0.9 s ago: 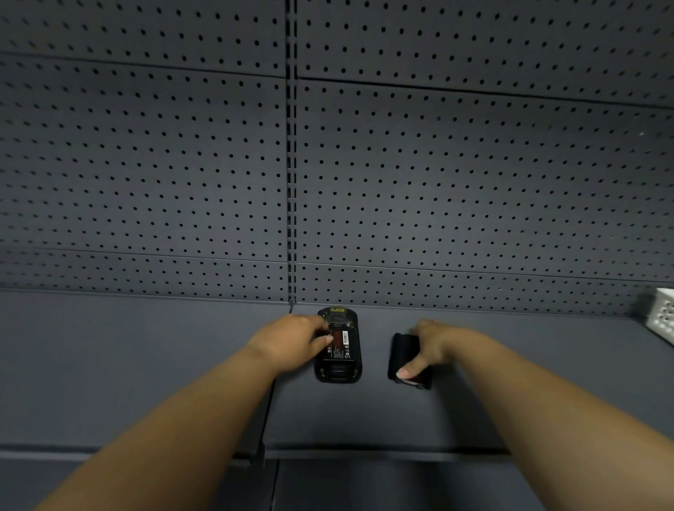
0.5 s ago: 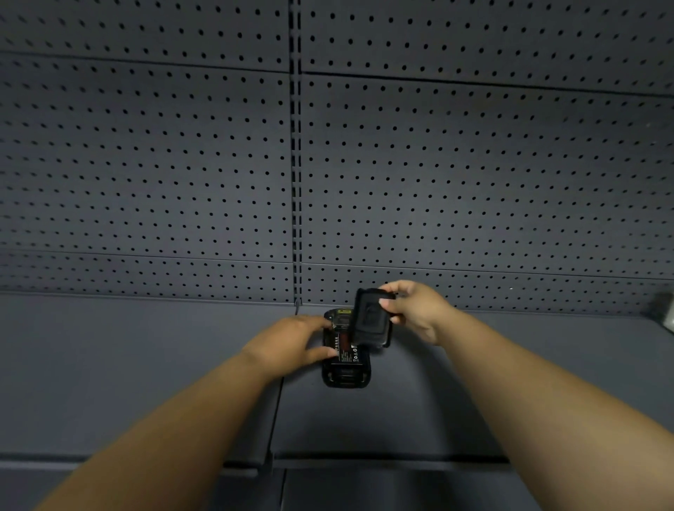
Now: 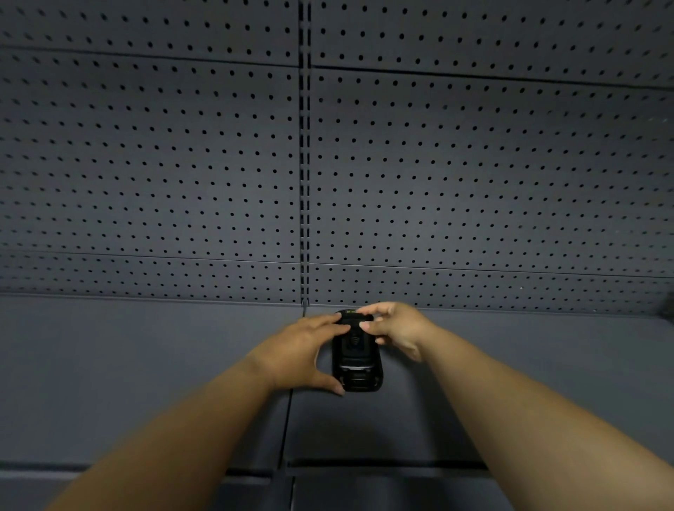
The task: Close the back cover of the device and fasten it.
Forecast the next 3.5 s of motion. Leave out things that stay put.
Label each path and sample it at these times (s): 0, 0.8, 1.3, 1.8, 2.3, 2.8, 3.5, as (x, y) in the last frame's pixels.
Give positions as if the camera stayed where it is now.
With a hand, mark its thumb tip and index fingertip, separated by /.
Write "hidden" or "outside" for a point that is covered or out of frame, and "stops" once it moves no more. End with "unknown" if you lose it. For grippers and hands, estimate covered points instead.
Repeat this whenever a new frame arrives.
black device back cover: (356, 341) (359, 346) (358, 355) stops
left hand: (345, 388)/(350, 316) (347, 385)/(359, 330) (347, 386)/(360, 342) (347, 385)/(361, 343) (347, 387)/(359, 342) (344, 387)/(350, 319) (343, 387)/(343, 329)
right hand: (362, 326)/(354, 315) (363, 334)/(365, 325) (363, 336)/(370, 322) (364, 334)/(366, 319) (363, 336)/(369, 327) stops

